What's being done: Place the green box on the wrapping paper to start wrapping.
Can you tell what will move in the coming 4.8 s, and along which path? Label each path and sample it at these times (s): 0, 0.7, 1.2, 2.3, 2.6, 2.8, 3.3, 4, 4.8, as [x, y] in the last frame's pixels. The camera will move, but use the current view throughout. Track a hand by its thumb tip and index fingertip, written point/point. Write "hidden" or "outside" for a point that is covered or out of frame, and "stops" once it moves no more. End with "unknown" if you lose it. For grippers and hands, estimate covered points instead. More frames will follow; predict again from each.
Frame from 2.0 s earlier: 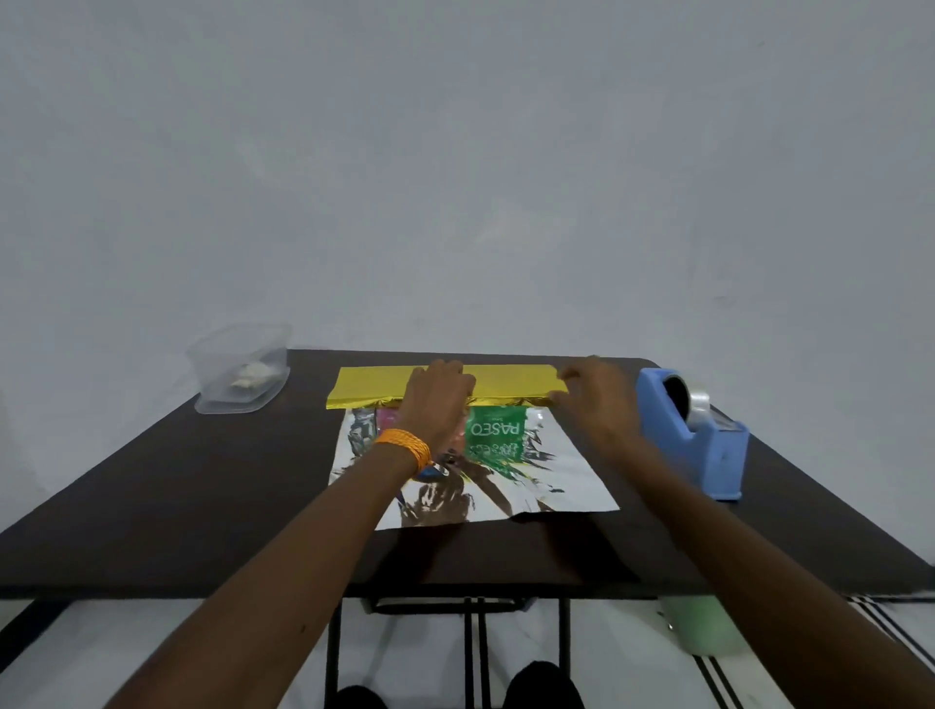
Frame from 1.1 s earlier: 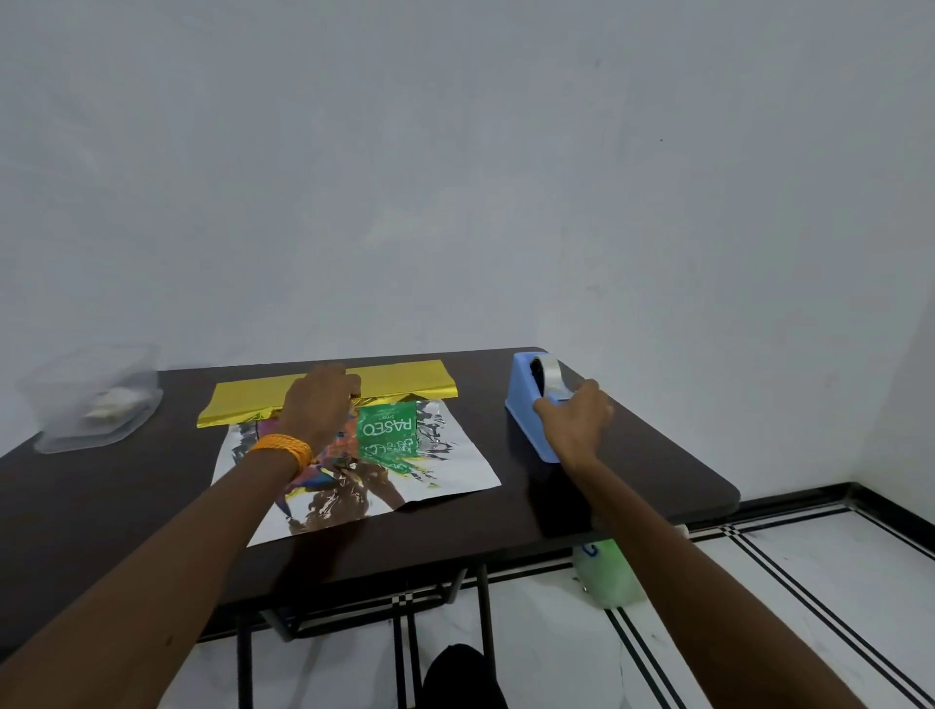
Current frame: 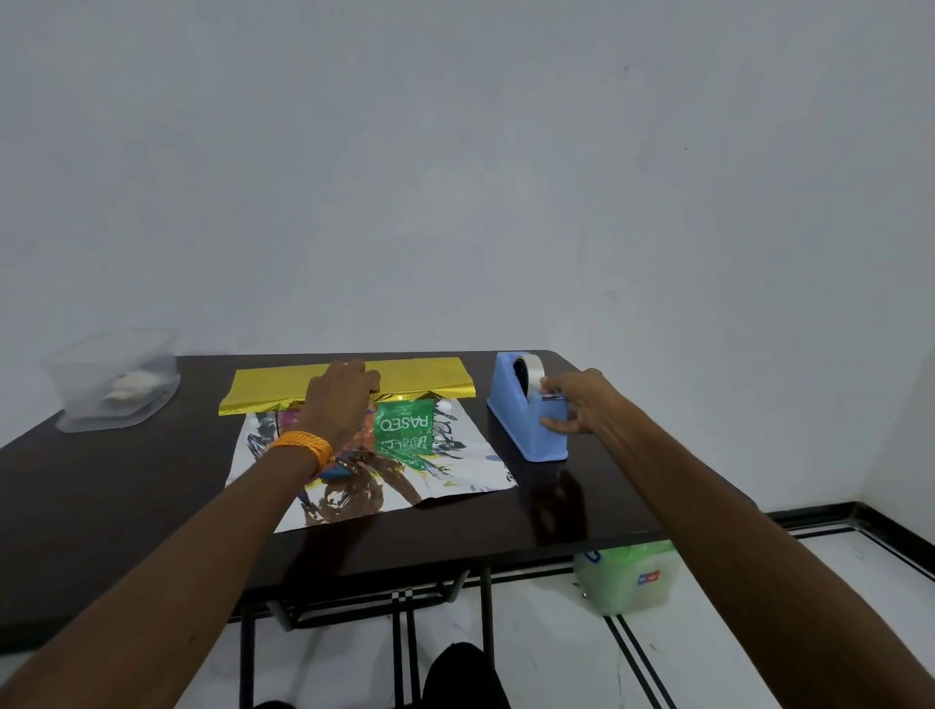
gold foil wrapping paper: [368, 456] [368, 457] [367, 459] [369, 462] [371, 457] [365, 457] [357, 456] [350, 455] [349, 461]
green Paseo tissue box: [365, 420] [367, 420] [365, 421] [368, 421] [373, 419] [370, 417] [349, 421] [340, 416] [340, 419]
clear tape strip: hidden hidden [544, 389] [536, 411] [427, 371] [381, 343] [375, 347] hidden hidden
left hand: [358, 400]/[370, 385] [359, 396]/[369, 385] [357, 396]/[370, 384] [359, 397]/[371, 385] [363, 401]/[373, 386] [364, 399]/[371, 382] [345, 394]/[347, 376] [337, 397]/[341, 384] [336, 398]/[342, 385]
right hand: [536, 388]/[539, 392] [548, 383]/[546, 384] [547, 394]/[550, 399] [535, 418]/[538, 432] [422, 389]/[427, 376] [385, 397]/[378, 342] [380, 400]/[371, 345] [360, 411]/[359, 413] [353, 398]/[358, 408]

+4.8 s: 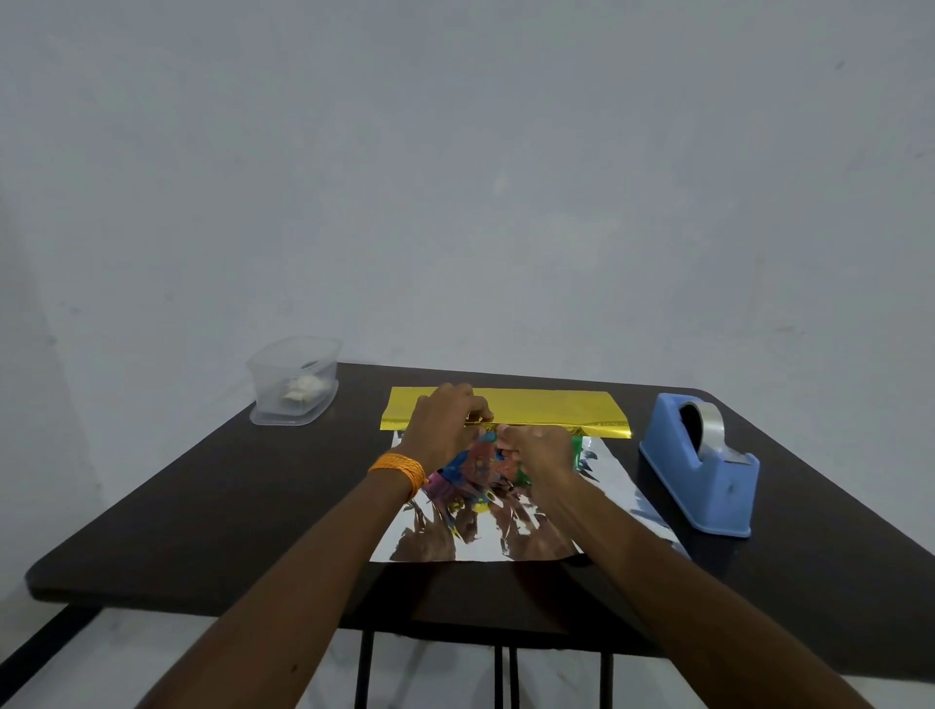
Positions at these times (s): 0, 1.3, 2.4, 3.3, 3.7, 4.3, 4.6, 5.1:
gold foil wrapping paper: [497, 494] [509, 489] [500, 484] [500, 484] [522, 483] [519, 491] stops
green Paseo tissue box: [488, 447] [500, 449] [504, 448] [504, 448] [516, 448] stops
clear tape strip: hidden hidden [725, 435] [735, 468] [570, 391] [537, 386] [538, 379] [591, 385]
left hand: [484, 425]/[489, 412] [485, 429]/[490, 405] [734, 489]/[697, 471] [694, 496]/[689, 456] [542, 408]/[542, 386] [523, 428]/[522, 408] stops
right hand: [499, 426]/[503, 437] [538, 470]/[558, 473] [719, 427]/[735, 441] [744, 474]/[756, 494] [585, 446]/[570, 402] [547, 438]/[534, 378] [546, 424]/[540, 368] [580, 430]/[591, 388]

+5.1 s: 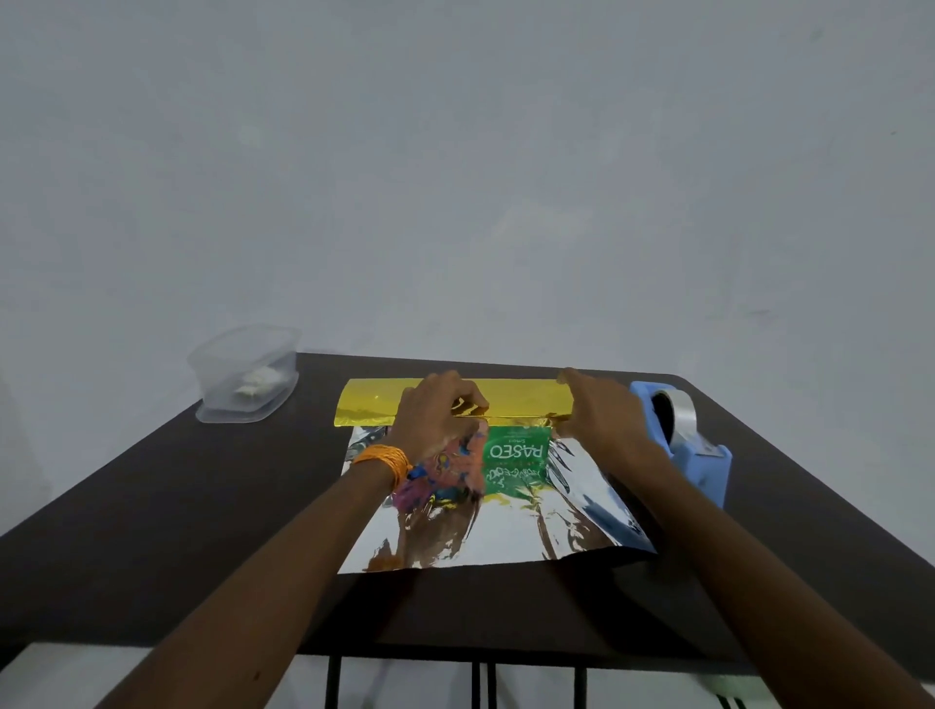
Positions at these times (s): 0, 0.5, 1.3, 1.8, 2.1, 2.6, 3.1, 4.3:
gold foil wrapping paper: [482, 490] [486, 488] [485, 481] [460, 475] [460, 475] [460, 475] [460, 475] [474, 484]
green Paseo tissue box: [479, 444] [480, 442] [477, 444] [466, 443] [466, 443] [466, 443] [466, 443] [456, 444]
clear tape strip: hidden hidden hidden hidden [697, 419] [715, 459] [726, 475] [423, 370]
left hand: [487, 423]/[485, 406] [487, 423]/[485, 407] [513, 422]/[510, 390] [712, 480]/[671, 471] [714, 478]/[674, 464] [716, 479]/[678, 460] [674, 497]/[662, 450] [406, 418]/[412, 399]
right hand: [549, 422]/[561, 378] [537, 424]/[532, 414] [700, 380]/[709, 408] [691, 443]/[722, 452] [694, 413]/[702, 428] [712, 461]/[719, 484] [745, 476]/[771, 514] [426, 420]/[424, 363]

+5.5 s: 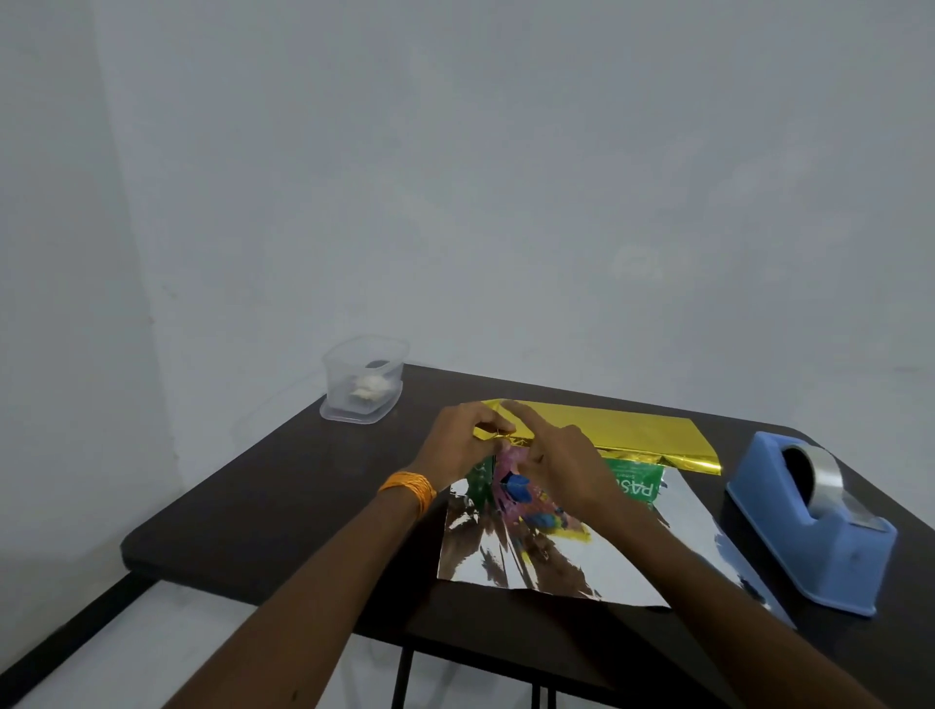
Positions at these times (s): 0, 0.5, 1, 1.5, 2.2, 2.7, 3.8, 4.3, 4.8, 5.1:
gold foil wrapping paper: [570, 519] [566, 523] [573, 516] [571, 511] [570, 513] [568, 513] [574, 508] [569, 502] [560, 466] [547, 470]
clear tape strip: [505, 403] [512, 389] [553, 392] hidden hidden hidden hidden hidden hidden hidden
left hand: [507, 443]/[510, 426] [506, 441]/[510, 424] [506, 445]/[509, 426] [507, 444]/[511, 429] [504, 453]/[510, 433] [501, 456]/[508, 433] [520, 443]/[524, 423] [551, 389]/[517, 414] [534, 410]/[521, 460] [530, 409]/[526, 455]
right hand: [510, 459]/[503, 403] [512, 447]/[517, 380] [531, 443]/[557, 398] [528, 448]/[522, 427] [549, 457]/[533, 427] [555, 457]/[539, 424] [608, 440]/[612, 439] [608, 424]/[617, 438] [517, 400]/[537, 415] [507, 444]/[520, 408]

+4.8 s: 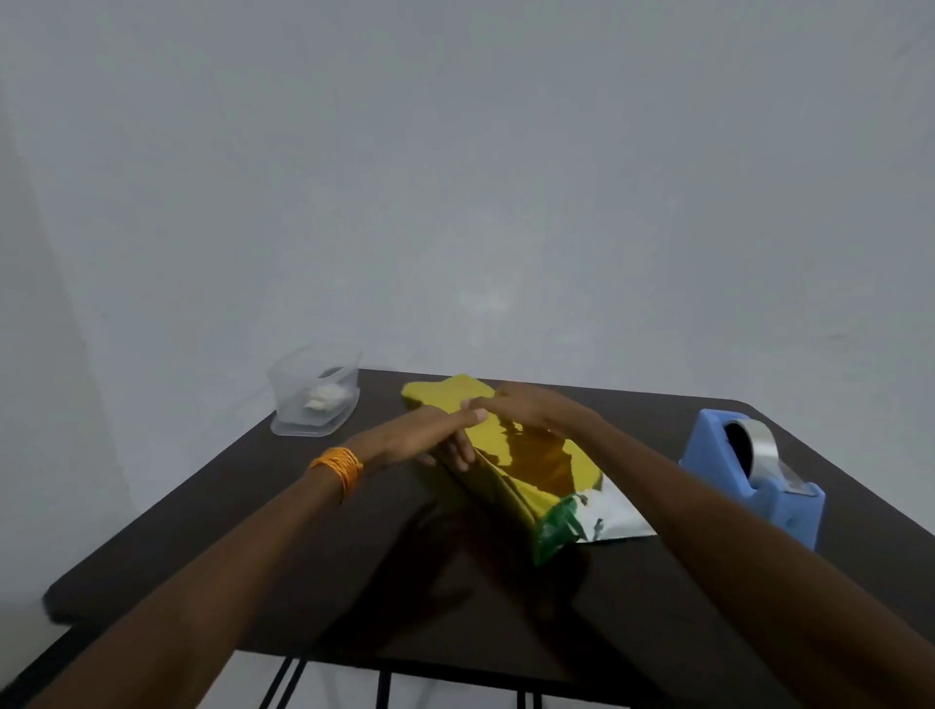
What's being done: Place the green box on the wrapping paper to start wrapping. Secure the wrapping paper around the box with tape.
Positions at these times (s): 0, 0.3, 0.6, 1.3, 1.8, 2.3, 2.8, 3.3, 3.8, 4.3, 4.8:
blue tape dispenser: [757, 475] [757, 475] [757, 475] [757, 475] [757, 475] [757, 475] [757, 475] [757, 475] [757, 475] [757, 475] [760, 498]
gold foil wrapping paper: [514, 462] [499, 469] [502, 484] [514, 480] [512, 461] [504, 470] [510, 497] [512, 491] [525, 497] stops
left hand: [480, 410]/[472, 461] [474, 411]/[476, 456] [430, 355]/[442, 392] [430, 425]/[421, 400] [432, 396]/[424, 398] [382, 408]/[392, 395] [423, 405]/[435, 393] [494, 480]/[485, 448] [508, 473]/[480, 463] [546, 414]/[532, 436] [782, 514]/[742, 493]
right hand: [466, 400]/[490, 412] [457, 446]/[472, 407] [497, 484]/[475, 419] [563, 439]/[552, 410] [560, 410]/[560, 407] [580, 433]/[575, 428] [579, 458]/[569, 460] [525, 484]/[524, 456] [532, 486]/[532, 459] [576, 435]/[579, 441] [781, 459]/[807, 492]

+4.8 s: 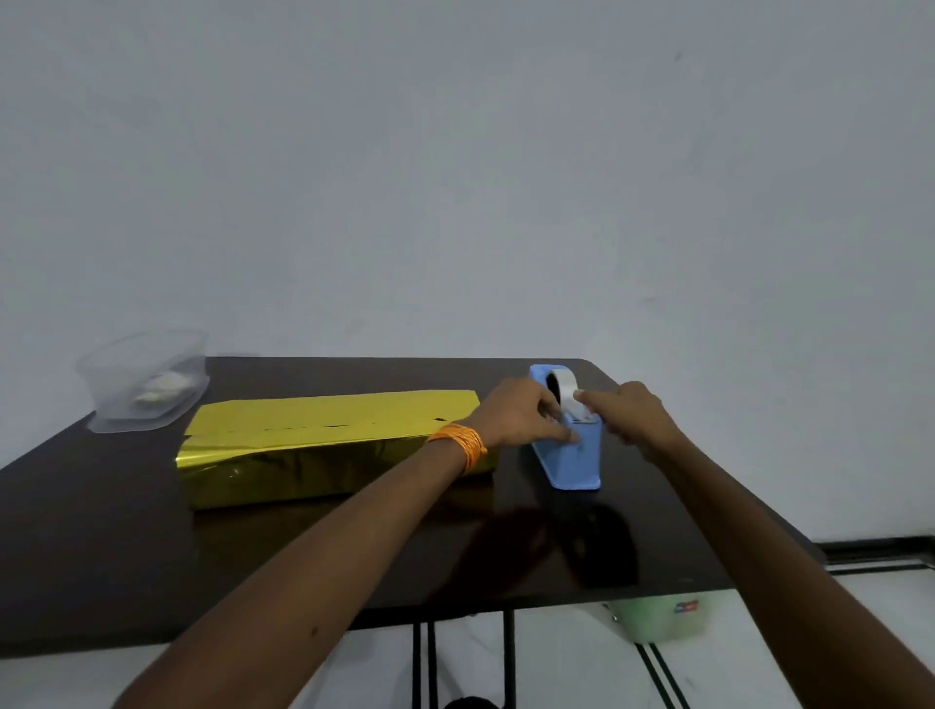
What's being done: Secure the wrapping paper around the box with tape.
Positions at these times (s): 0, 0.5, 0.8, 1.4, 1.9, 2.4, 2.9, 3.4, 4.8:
clear tape strip: hidden [577, 395] [585, 404] [584, 433] [592, 423] [381, 365] [335, 390] [345, 394] [325, 383]
left hand: [576, 438]/[552, 427] [580, 445]/[555, 432] [580, 445]/[554, 431] [578, 445]/[552, 436] [546, 432]/[550, 412] [331, 384]/[333, 381] [326, 405]/[324, 405] [323, 420]/[324, 409] [321, 423]/[324, 412]
right hand: [580, 395]/[598, 419] [573, 393]/[579, 402] [584, 400]/[590, 413] [585, 435]/[590, 453] [598, 423]/[603, 442] [391, 421]/[387, 376] [360, 453]/[345, 385] [353, 446]/[347, 394] [341, 424]/[329, 387]

